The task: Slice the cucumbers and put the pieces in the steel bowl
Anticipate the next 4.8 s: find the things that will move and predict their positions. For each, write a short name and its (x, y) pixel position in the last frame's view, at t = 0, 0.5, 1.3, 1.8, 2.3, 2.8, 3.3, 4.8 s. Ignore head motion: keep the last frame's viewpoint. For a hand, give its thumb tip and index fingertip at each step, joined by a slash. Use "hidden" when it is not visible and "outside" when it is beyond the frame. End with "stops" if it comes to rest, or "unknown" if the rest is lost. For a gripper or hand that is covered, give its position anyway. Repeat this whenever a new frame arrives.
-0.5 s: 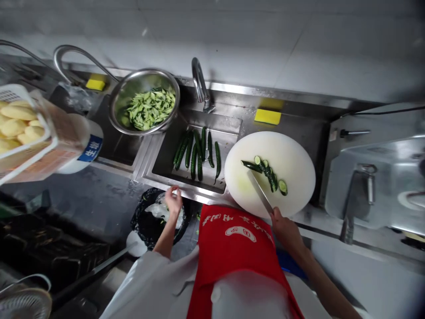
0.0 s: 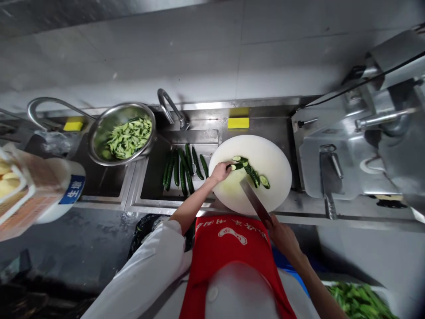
steel cleaver: (256, 202) (246, 194) (243, 194) (240, 193) (242, 195) (242, 193) (238, 192) (244, 192)
cucumber chunk: (235, 167) (231, 182) (231, 183) (230, 184) (230, 185) (230, 184) (228, 184) hidden
cucumber chunk: hidden (233, 165) (233, 165) (233, 165) (233, 165) (233, 165) (233, 165) (231, 182)
left hand: (230, 169)/(233, 165) (233, 184)/(230, 181) (232, 187)/(235, 185) (231, 187)/(234, 186) (230, 187)/(234, 185) (229, 188)/(233, 186) (228, 188)/(232, 186) (231, 180)/(230, 179)
right hand: (268, 222)/(269, 222) (257, 211)/(259, 212) (257, 215)/(255, 212) (253, 211)/(254, 211) (253, 212)/(255, 213) (253, 213)/(256, 213) (250, 210)/(252, 212) (257, 211)/(258, 212)

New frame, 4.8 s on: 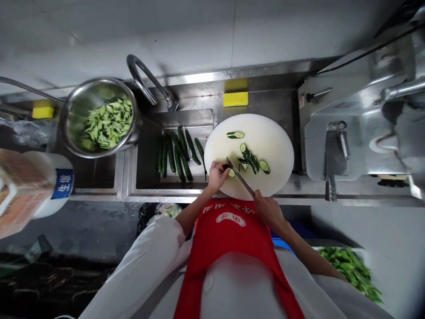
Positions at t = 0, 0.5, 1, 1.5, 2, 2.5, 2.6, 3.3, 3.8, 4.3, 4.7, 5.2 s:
steel cleaver: (242, 179) (239, 178) (235, 175) (236, 175) (236, 176) (235, 176) (232, 174) (232, 175) (228, 181) (247, 173) (237, 176) (234, 176)
tapered cucumber chunk: (236, 135) (236, 135) (236, 135) (236, 135) (236, 135) (236, 135) (236, 135) (236, 135) (237, 134) (216, 154) (227, 173) (228, 173)
left hand: (228, 167)/(227, 165) (229, 173)/(233, 171) (227, 173)/(231, 172) (226, 174)/(230, 173) (226, 174)/(230, 173) (225, 174)/(230, 173) (225, 174)/(229, 173) (225, 174)/(229, 173) (233, 136)/(237, 133) (218, 152)/(217, 147) (224, 172)/(223, 177) (228, 176)/(231, 175)
right hand: (256, 197)/(257, 198) (256, 200)/(255, 199) (251, 196)/(251, 196) (247, 194)/(249, 193) (248, 196)/(249, 195) (246, 194)/(249, 195) (244, 193)/(247, 194) (243, 192)/(245, 193) (245, 196)/(247, 196) (256, 192)/(258, 194) (247, 194)/(249, 194) (251, 199)/(248, 196)

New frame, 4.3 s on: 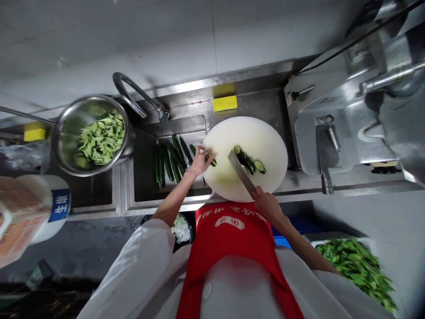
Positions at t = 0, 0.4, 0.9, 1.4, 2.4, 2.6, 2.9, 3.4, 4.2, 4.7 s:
steel cleaver: (243, 175) (233, 179) (230, 180) (229, 179) (226, 178) (228, 179) (226, 178) (232, 179) (223, 182) (231, 182)
tapered cucumber chunk: (211, 159) (224, 177) (224, 177) (223, 177) (221, 177) (221, 176) (221, 177) (221, 177) hidden hidden
cucumber chunk: hidden hidden hidden hidden hidden hidden hidden hidden (184, 155) (214, 177)
left hand: (212, 157)/(211, 153) (220, 177)/(220, 181) (224, 180)/(227, 179) (223, 181)/(226, 180) (221, 183)/(225, 180) (221, 183)/(225, 180) (221, 183)/(224, 181) (212, 172)/(213, 170) (189, 153)/(184, 152) (212, 176)/(212, 176)
right hand: (253, 194)/(255, 195) (245, 196)/(247, 196) (249, 201)/(246, 198) (244, 198)/(244, 197) (239, 195)/(240, 194) (241, 197)/(244, 197) (238, 196)/(241, 194) (245, 197)/(248, 198) (240, 199)/(241, 199) (245, 197)/(247, 197)

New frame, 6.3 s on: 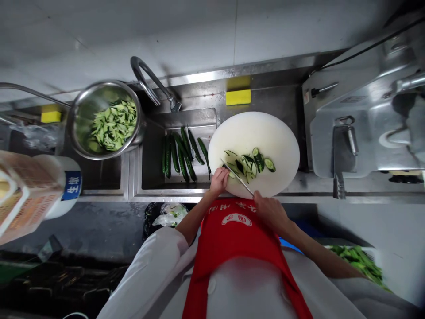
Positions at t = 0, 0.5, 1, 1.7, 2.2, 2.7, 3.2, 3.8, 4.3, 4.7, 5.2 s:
steel cleaver: (239, 179) (234, 176) (239, 181) (240, 182) (247, 186) (234, 190) (235, 179) (244, 181) (241, 181) stops
cucumber chunk: hidden hidden hidden hidden hidden (254, 145) (201, 161) (231, 173) stops
left hand: (227, 174)/(230, 172) (226, 174)/(230, 172) (226, 174)/(229, 173) (227, 176)/(230, 173) (228, 176)/(230, 174) (257, 159)/(260, 155) (209, 158)/(205, 158) (230, 175)/(232, 173) stops
right hand: (257, 199)/(254, 196) (254, 199)/(251, 196) (253, 200)/(253, 199) (259, 203)/(259, 203) (267, 208)/(267, 207) (256, 205)/(253, 202) (252, 198)/(253, 198) (263, 203)/(259, 200) (260, 203)/(257, 201) (258, 202)/(255, 200) (256, 201)/(253, 200)

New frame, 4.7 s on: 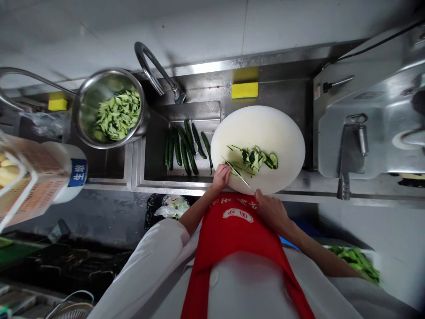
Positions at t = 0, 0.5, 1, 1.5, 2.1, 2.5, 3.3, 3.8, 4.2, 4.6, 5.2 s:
cucumber chunk: hidden hidden hidden hidden hidden (270, 158) (232, 166) stops
left hand: (230, 171)/(233, 169) (229, 171)/(233, 169) (229, 171)/(232, 170) (229, 174)/(232, 172) (226, 170)/(229, 169) (265, 161)/(273, 160) (231, 167)/(230, 165) (232, 170)/(235, 167) stops

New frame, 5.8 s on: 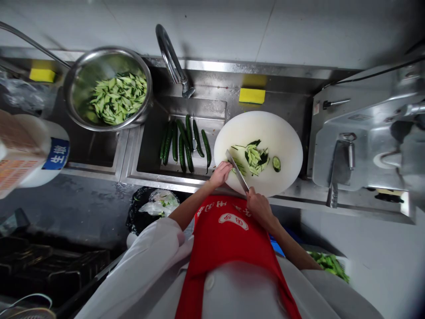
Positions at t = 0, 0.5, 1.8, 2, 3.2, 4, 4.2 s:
steel cleaver: (238, 173) (239, 173) (265, 175) (262, 184) (290, 192) (283, 207) (275, 203)
cucumber chunk: (264, 158) (264, 158) (264, 158) (264, 158) (264, 158) (257, 174) (257, 185)
left hand: (231, 169)/(235, 168) (231, 169)/(235, 168) (248, 172)/(252, 165) (268, 197)/(280, 179) (245, 151)/(246, 148) (263, 174)/(263, 172) (262, 185)/(261, 185)
right hand: (248, 194)/(250, 194) (250, 192)/(252, 194) (273, 196)/(278, 197) (273, 196)/(275, 189) (294, 216)/(294, 216) (288, 223)/(286, 229) (278, 218)/(277, 226)

